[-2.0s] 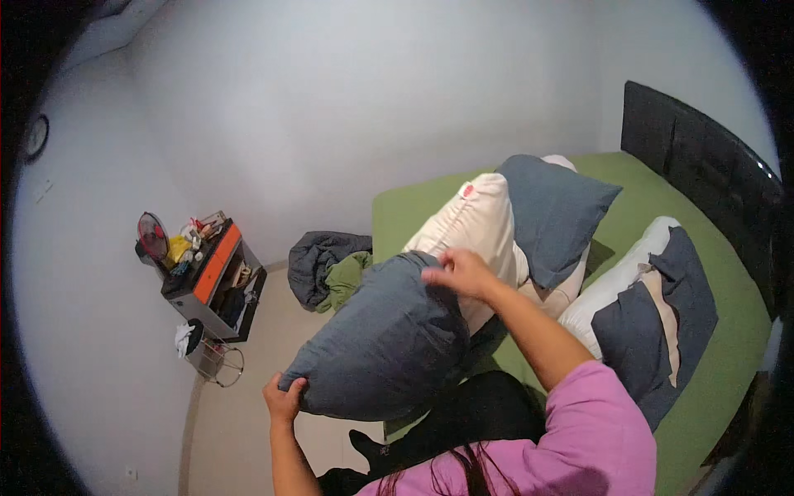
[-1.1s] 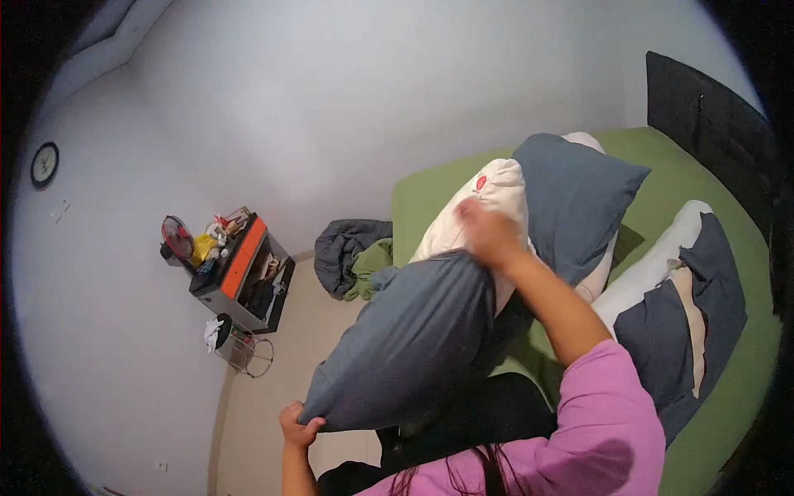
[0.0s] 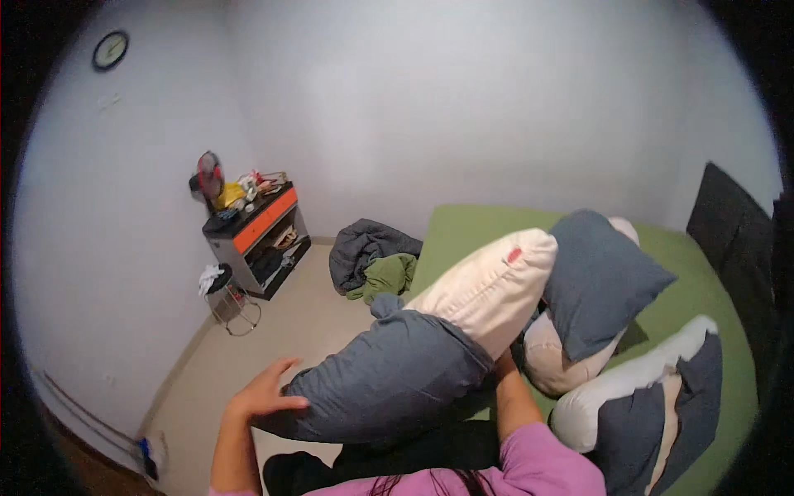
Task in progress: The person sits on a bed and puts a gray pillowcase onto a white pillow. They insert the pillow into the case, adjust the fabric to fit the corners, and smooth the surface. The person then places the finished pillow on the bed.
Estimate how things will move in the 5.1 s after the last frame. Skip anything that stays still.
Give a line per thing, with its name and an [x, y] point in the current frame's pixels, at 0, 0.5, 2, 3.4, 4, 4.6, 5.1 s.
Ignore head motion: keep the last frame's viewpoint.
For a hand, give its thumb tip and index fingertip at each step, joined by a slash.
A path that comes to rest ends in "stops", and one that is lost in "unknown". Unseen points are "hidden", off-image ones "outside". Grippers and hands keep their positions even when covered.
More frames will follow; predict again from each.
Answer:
white pillow: [484, 295] [508, 308] [432, 459] [428, 366] [401, 342] [385, 344] [404, 352]
gray pillowcase: [378, 382] [358, 264] [439, 362] [566, 336] [542, 328] [518, 334] [509, 352]
left hand: [307, 409]/[295, 360] [366, 311]/[378, 294] [351, 444]/[346, 437] [395, 377]/[404, 379] [395, 414]/[393, 409] [414, 427]/[413, 417] [392, 410]/[391, 406]
right hand: [492, 323]/[478, 317] [522, 329]/[516, 310] [479, 450]/[491, 442] [403, 276]/[416, 251] [411, 336]/[404, 315] [418, 361]/[390, 344] [412, 408]/[412, 406]

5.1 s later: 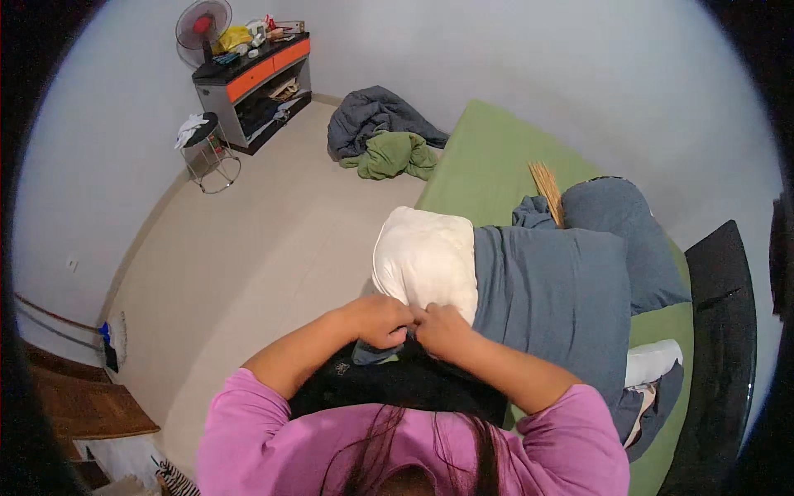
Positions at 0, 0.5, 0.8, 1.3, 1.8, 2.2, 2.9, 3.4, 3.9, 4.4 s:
white pillow: [427, 263] [430, 276] [429, 268] [431, 263] [413, 307] [426, 312] [432, 291] [416, 284] [415, 268] [401, 280]
gray pillowcase: [546, 304] [552, 284] [549, 284] [554, 295] [565, 294] [556, 305] [542, 319] [521, 322] [537, 329] [544, 334]
left hand: [401, 333]/[399, 326] [386, 335]/[381, 324] [365, 335]/[377, 328] [383, 311]/[382, 310] [346, 326]/[355, 327] [394, 240]/[392, 236] [416, 261]/[415, 259] [431, 323]/[435, 329] [356, 295]/[356, 276] [360, 303]/[348, 268]
right hand: [421, 332]/[420, 328] [368, 284]/[362, 270] [406, 311]/[395, 287] [404, 317]/[401, 307] [388, 268]/[388, 218] [414, 295]/[412, 262] [463, 287]/[483, 281] [462, 228]/[472, 205] [384, 343]/[365, 315] [596, 280]/[619, 289]

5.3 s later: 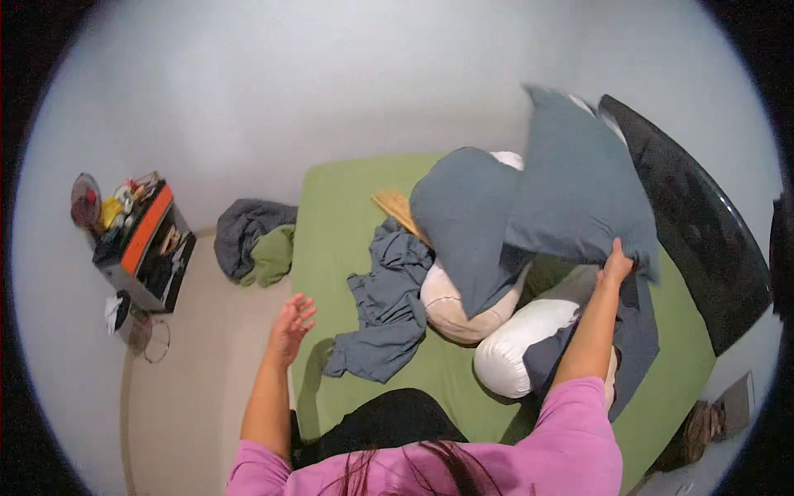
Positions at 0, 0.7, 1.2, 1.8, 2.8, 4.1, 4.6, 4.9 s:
gray pillowcase: [581, 192] [575, 235] stops
long gray bolster cover: [378, 325] [365, 328] [263, 370] [264, 339] [263, 355] [228, 323] [329, 374] [389, 358]
left hand: [292, 307]/[300, 295] [338, 364]/[336, 359] [199, 353]/[196, 345] [256, 351]/[248, 353] [234, 372]/[215, 343] [89, 368]/[97, 365] [204, 331]/[199, 332] [318, 336]/[309, 314]
right hand: [617, 237]/[622, 244] [416, 335]/[406, 315] [294, 341]/[291, 335] [275, 353]/[266, 331] [307, 310]/[305, 317] [366, 234]/[362, 231] [493, 299]/[494, 266] [578, 375]/[607, 356]

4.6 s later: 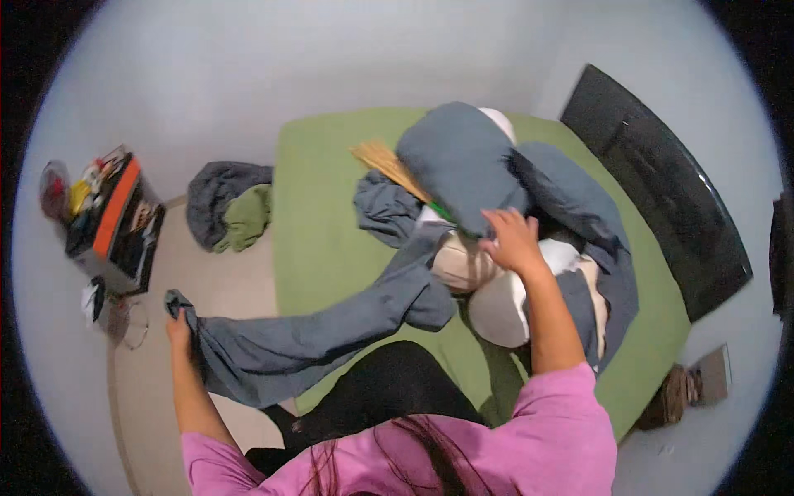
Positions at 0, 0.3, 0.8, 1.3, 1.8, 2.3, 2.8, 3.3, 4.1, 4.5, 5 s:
pillow in a gray case: [462, 161] [462, 161] [456, 162] [414, 253] [475, 200] [564, 189] [531, 202] stops
long gray bolster cover: [316, 335] [381, 312] [376, 310] [304, 328] [304, 328] [378, 313] [351, 319] [339, 308] [287, 297] [268, 386] [189, 338]
stick broom with green handle: [397, 174] [397, 174] [397, 174] [397, 174] [397, 174] [397, 174] [345, 200] [326, 195] stops
pale pink bolster: [462, 260] [462, 260] [462, 260] [462, 260] [462, 260] [462, 260] [462, 260] [462, 196] [437, 208] [378, 323] [386, 312]
left hand: [181, 306]/[175, 308] [302, 295]/[290, 273] [347, 348]/[336, 315] [359, 246]/[362, 248] [385, 215]/[380, 198] [393, 319]/[390, 287] [338, 319]/[334, 311] [316, 303]/[314, 289] [252, 284]/[255, 266] [228, 340]/[239, 340] [131, 328]/[138, 312]
right hand: [488, 246]/[488, 213] [568, 323]/[593, 306] [481, 213]/[482, 194] [435, 259]/[434, 228] [569, 128]/[581, 127] [631, 216]/[640, 220] [417, 215]/[426, 209] [478, 212]/[499, 208] [533, 189]/[549, 185] [523, 274]/[510, 255] [490, 322]/[489, 310]

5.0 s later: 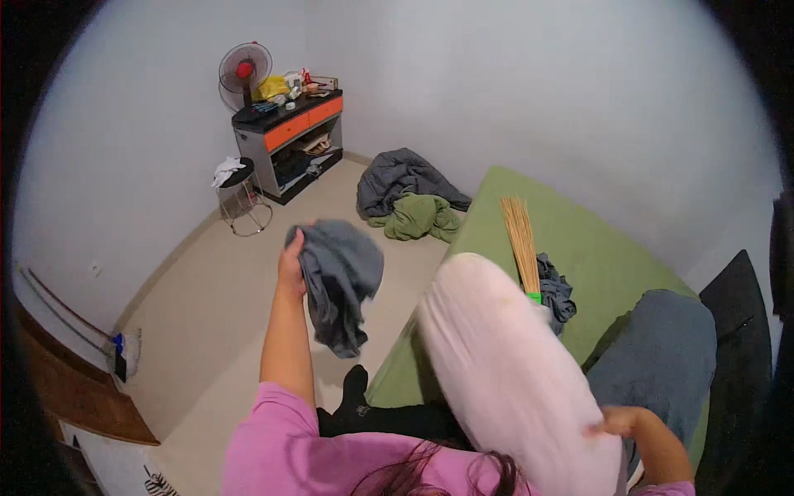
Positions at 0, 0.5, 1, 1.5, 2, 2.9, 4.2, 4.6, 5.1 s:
long gray bolster cover: [340, 279] [402, 244] [411, 317] [405, 349] [371, 336] [369, 303] [437, 280] [416, 280] [370, 332]
pale pink bolster: [515, 378] [553, 374] stops
left hand: [300, 230]/[316, 224] [368, 155]/[412, 158] [385, 298]/[379, 284] [385, 346]/[394, 334] [355, 294]/[359, 291] [303, 293]/[310, 288] [394, 247]/[414, 251] [368, 258]/[387, 260] [381, 326]/[378, 331]
right hand: [581, 433]/[580, 426] [449, 362]/[458, 311] [435, 332]/[433, 325] [411, 336]/[425, 307] [386, 302]/[389, 302] [438, 295]/[431, 295] [442, 313]/[447, 296] [460, 273]/[459, 255] [442, 299]/[445, 297]

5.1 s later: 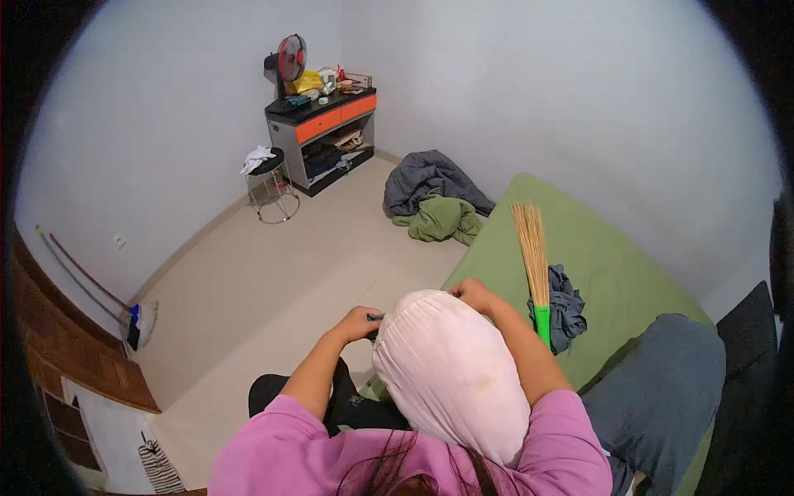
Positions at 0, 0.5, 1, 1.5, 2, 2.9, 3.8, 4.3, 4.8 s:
long gray bolster cover: [375, 325] [424, 314] [439, 315] [437, 321] [430, 321] [460, 289] [490, 245] [453, 280] [443, 308]
pale pink bolster: [450, 376] [468, 387] [474, 392] [474, 395] [470, 386] [491, 386] [536, 377] [484, 381] [491, 391]
left hand: [386, 320]/[383, 326] [389, 358]/[408, 346] [393, 339]/[392, 330] [409, 356]/[406, 347] [431, 349]/[429, 342] [427, 323]/[425, 318] [469, 303]/[473, 291] [439, 296]/[437, 291] [435, 362]/[431, 356]
right hand: [449, 300]/[452, 299] [470, 324]/[472, 317] [500, 332]/[489, 317] [485, 328]/[485, 322] [471, 319]/[463, 304] [487, 365]/[496, 300] [537, 323]/[561, 276] [449, 358]/[457, 317] [516, 335]/[527, 311]

